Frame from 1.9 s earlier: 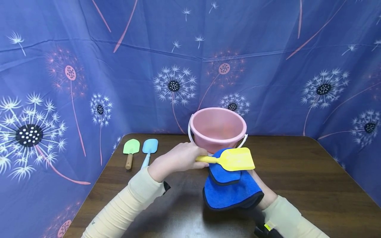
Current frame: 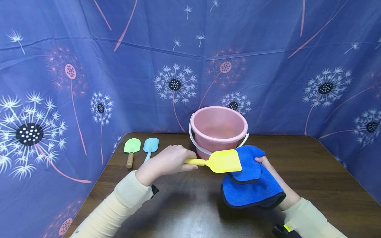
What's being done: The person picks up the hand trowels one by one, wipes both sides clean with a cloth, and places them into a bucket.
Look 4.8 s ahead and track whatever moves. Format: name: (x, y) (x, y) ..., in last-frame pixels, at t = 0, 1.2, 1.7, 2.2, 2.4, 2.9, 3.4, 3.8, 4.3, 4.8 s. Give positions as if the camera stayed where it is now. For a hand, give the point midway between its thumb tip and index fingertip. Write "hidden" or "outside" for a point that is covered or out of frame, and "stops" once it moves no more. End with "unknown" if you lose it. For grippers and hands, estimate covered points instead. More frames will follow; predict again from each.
yellow hand trowel: (210, 163) (199, 163) (202, 159) (212, 156) (215, 156) (219, 158) (219, 159) (217, 159) (213, 160) (210, 161)
blue cloth with black trim: (251, 178) hidden hidden (237, 182) (233, 182) (228, 182) (229, 183) (233, 183) (237, 182) (240, 180)
left hand: (197, 169) (186, 170) (189, 165) (201, 162) (203, 161) (207, 162) (208, 164) (207, 165) (206, 166) (198, 168)

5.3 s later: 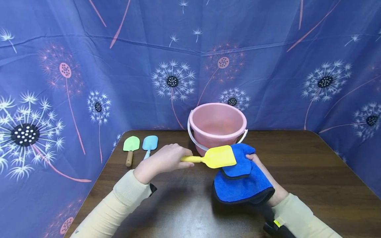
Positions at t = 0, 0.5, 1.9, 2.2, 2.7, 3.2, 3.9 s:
yellow hand trowel: (205, 159) (201, 161) (191, 153) (194, 146) (200, 134) (202, 121) (205, 117)
blue cloth with black trim: (242, 176) (245, 176) (257, 170) (255, 169) (252, 169) (247, 171) (244, 173)
left hand: (194, 167) (190, 168) (180, 160) (183, 153) (190, 139) (195, 126) (199, 121)
right hand: (252, 155) (255, 155) (270, 152) (269, 153) (261, 150) (252, 156) (246, 159)

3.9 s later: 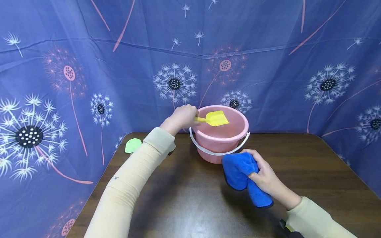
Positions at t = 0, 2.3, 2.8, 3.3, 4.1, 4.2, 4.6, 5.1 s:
yellow hand trowel: (207, 120) hidden hidden (213, 136) stops
blue cloth with black trim: (246, 176) (237, 181) (242, 179) (245, 178) (248, 180) stops
right hand: (248, 162) (232, 177) (230, 185) (233, 186) (236, 188) unknown

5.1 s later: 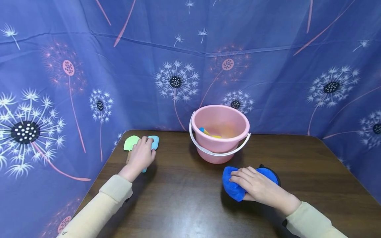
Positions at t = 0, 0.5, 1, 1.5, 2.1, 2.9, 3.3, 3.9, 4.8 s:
light blue hand trowel: (151, 148) (151, 148) (148, 153) (147, 153) (146, 151) (144, 147) (145, 142) (150, 142) (170, 147)
left hand: (156, 146) (149, 157) (150, 162) (150, 161) (148, 157) (145, 149) (144, 142) (149, 139) (164, 145)

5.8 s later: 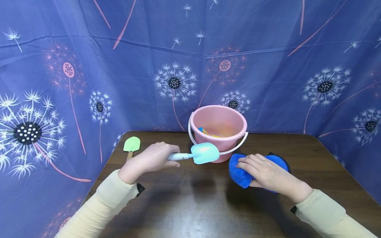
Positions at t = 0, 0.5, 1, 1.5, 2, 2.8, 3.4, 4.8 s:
blue cloth with black trim: (257, 171) (261, 165) (256, 159) (247, 159) (246, 161) (246, 161) (250, 164) (261, 166)
light blue hand trowel: (192, 155) (198, 160) (206, 164) (214, 167) (215, 165) (215, 164) (211, 166) (203, 165)
left hand: (180, 165) (186, 168) (196, 171) (204, 172) (208, 170) (207, 169) (201, 170) (192, 171)
right hand: (245, 176) (248, 168) (243, 161) (235, 163) (232, 169) (233, 167) (236, 168) (245, 170)

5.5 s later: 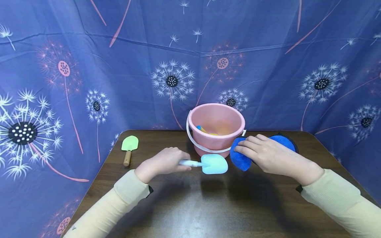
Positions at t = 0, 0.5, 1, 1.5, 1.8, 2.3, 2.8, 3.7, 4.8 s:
blue cloth with black trim: (261, 152) (248, 150) (239, 155) (237, 158) (239, 159) (242, 160) (248, 161) (254, 164) (253, 152)
light blue hand trowel: (201, 165) (208, 164) (209, 163) (210, 162) (210, 163) (210, 163) (209, 164) (205, 166) (205, 165)
left hand: (190, 170) (197, 169) (200, 167) (204, 167) (202, 168) (201, 168) (198, 169) (194, 170) (195, 171)
right hand: (247, 153) (234, 152) (225, 159) (223, 163) (225, 163) (230, 165) (235, 167) (241, 168) (239, 154)

